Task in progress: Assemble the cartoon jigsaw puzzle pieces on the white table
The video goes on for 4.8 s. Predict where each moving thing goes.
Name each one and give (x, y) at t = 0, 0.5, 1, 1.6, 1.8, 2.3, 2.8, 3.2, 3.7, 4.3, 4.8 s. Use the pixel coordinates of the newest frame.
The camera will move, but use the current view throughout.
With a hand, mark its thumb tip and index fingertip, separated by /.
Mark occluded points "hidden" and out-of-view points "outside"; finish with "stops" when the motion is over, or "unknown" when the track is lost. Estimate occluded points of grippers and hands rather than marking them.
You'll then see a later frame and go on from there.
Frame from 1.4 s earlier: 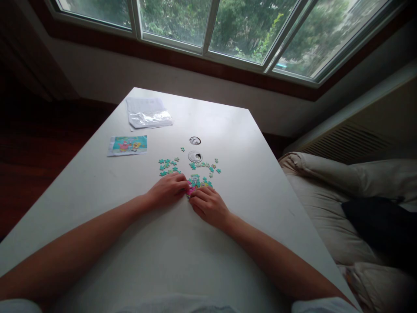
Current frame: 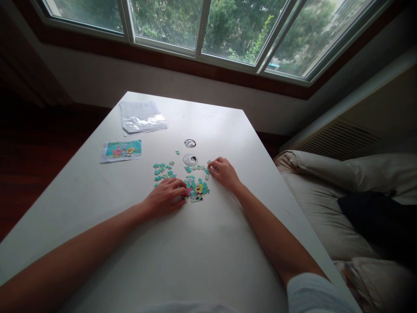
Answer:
small jigsaw piece: (209, 165) (210, 167) (211, 168) (187, 190) (186, 190) (187, 189) hidden hidden hidden hidden hidden
left hand: (184, 201)/(188, 196) (184, 199)/(189, 196) (183, 198)/(189, 196) (181, 197)/(181, 194) (180, 198)/(180, 195) (181, 197)/(183, 195) (184, 202)/(189, 200) (187, 206)/(193, 202) (184, 212)/(194, 203) (191, 233)/(198, 225) (185, 217)/(189, 218)
right hand: (210, 170)/(208, 168) (213, 168)/(208, 166) (212, 171)/(211, 169) (190, 195)/(188, 197) (190, 195)/(188, 197) (187, 194)/(190, 195) (195, 183)/(196, 185) (215, 164)/(214, 167) (200, 169)/(200, 168) (194, 170)/(195, 168) (194, 173)/(192, 174)

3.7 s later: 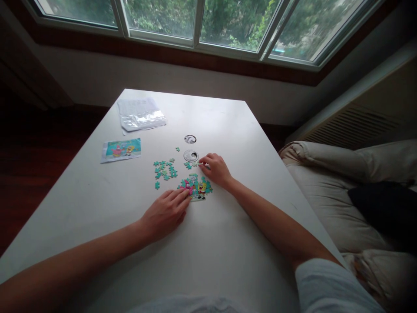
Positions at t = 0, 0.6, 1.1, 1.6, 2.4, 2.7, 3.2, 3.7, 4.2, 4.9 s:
small jigsaw piece: (199, 165) (194, 164) (191, 169) (176, 182) (179, 198) (179, 198) (182, 200) (184, 201) (184, 201) hidden
left hand: (184, 209)/(194, 200) (191, 230)/(198, 222) (185, 215)/(189, 215) (174, 188)/(174, 187) (178, 200)/(179, 201) (179, 201)/(179, 202) (180, 202)/(182, 203) (182, 208)/(185, 206) (179, 211)/(186, 206) (178, 202)/(183, 202)
right hand: (200, 165)/(200, 164) (194, 167)/(195, 164) (194, 170)/(192, 170) (180, 188)/(176, 182) (186, 180)/(184, 182) stops

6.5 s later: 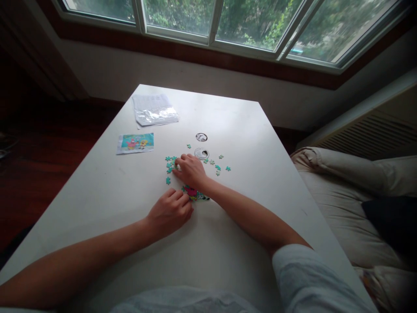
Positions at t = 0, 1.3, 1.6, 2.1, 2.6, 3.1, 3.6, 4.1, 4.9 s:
small teal jigsaw piece: hidden hidden hidden hidden hidden hidden (177, 165) (182, 162) (198, 175)
left hand: (191, 205)/(185, 211) (188, 206)/(183, 212) (188, 206)/(184, 211) (188, 206)/(184, 210) (189, 206)/(185, 209) (189, 206)/(185, 209) (189, 207)/(185, 209) (188, 207)/(193, 202) (191, 209)/(196, 204)
right hand: (174, 169)/(176, 166) (178, 167)/(177, 162) (178, 166)/(178, 164) (177, 168)/(175, 165) (177, 169)/(177, 166) (176, 170)/(177, 165) (177, 170)/(177, 165) (185, 165)/(182, 163) (202, 177)/(198, 176)

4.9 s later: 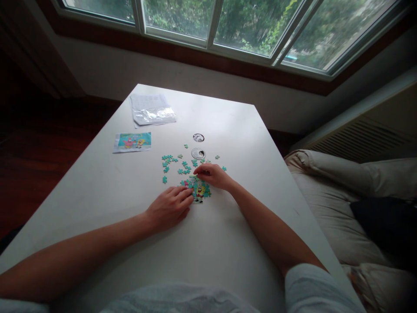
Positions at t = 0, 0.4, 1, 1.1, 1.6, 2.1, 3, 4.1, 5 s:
bunch of loose teal puzzle pieces: (184, 165) (184, 165) (184, 165) (184, 165) (184, 165) (184, 165) (184, 165) (184, 165) (193, 166)
left hand: (188, 207)/(193, 202) (188, 207)/(195, 199) (188, 207)/(194, 201) (188, 207)/(194, 201) (188, 207)/(194, 200) (188, 208)/(194, 202) (190, 210)/(195, 206) (190, 210)/(196, 206) (182, 180)/(182, 162)
right hand: (199, 176)/(195, 175) (202, 175)/(197, 175) (200, 175)/(196, 174) (200, 174)/(196, 174) (199, 174)/(195, 174) (195, 175)/(189, 176) (192, 177)/(188, 178) (207, 164)/(206, 165) (205, 170)/(208, 153)

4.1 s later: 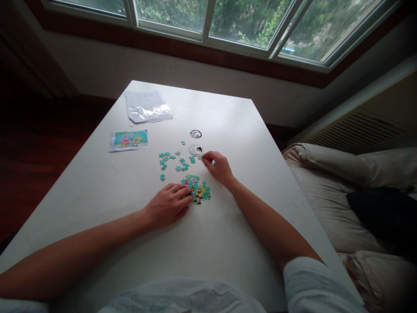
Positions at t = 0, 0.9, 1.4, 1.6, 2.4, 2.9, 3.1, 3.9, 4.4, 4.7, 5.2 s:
bunch of loose teal puzzle pieces: (180, 162) (188, 162) (193, 160) (195, 160) (200, 159) (203, 160) (205, 160) (202, 160) (204, 159) stops
left hand: (187, 206)/(194, 202) (179, 176)/(179, 159) (189, 164)/(187, 146) (192, 161)/(190, 145) (193, 162)/(195, 151) (198, 171)/(199, 154) (198, 171)/(202, 155) (182, 155)/(186, 152) (186, 161)/(189, 151) stops
right hand: (204, 160)/(202, 161) (202, 166)/(204, 149) (204, 170)/(202, 154) (204, 172)/(200, 157) (212, 168)/(211, 151) (205, 171)/(206, 153) (205, 169)/(205, 153) (213, 166)/(209, 154) (210, 168)/(208, 153) (209, 164)/(205, 156) (199, 175)/(196, 172)

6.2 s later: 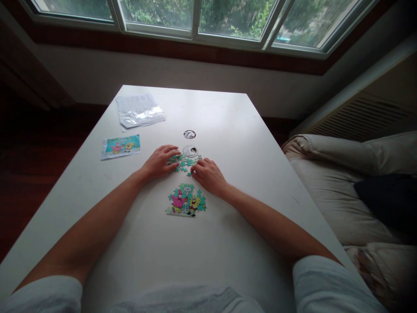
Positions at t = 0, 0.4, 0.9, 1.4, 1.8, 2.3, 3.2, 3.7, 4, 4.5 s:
teal jigsaw piece: (191, 173) (192, 175) (200, 160) (205, 179) (203, 196) (202, 198) (198, 200) stops
left hand: (178, 164)/(182, 154) (179, 164)/(183, 155) (191, 177)/(193, 178) (187, 208)/(196, 200) (185, 201)/(194, 191) (185, 200)/(194, 191) (184, 199)/(193, 190) stops
right hand: (193, 174)/(192, 173) (193, 176)/(193, 177) (202, 161)/(199, 158) (203, 179)/(205, 178) (204, 198)/(202, 194) (207, 195)/(205, 195) (198, 206)/(197, 200) stops

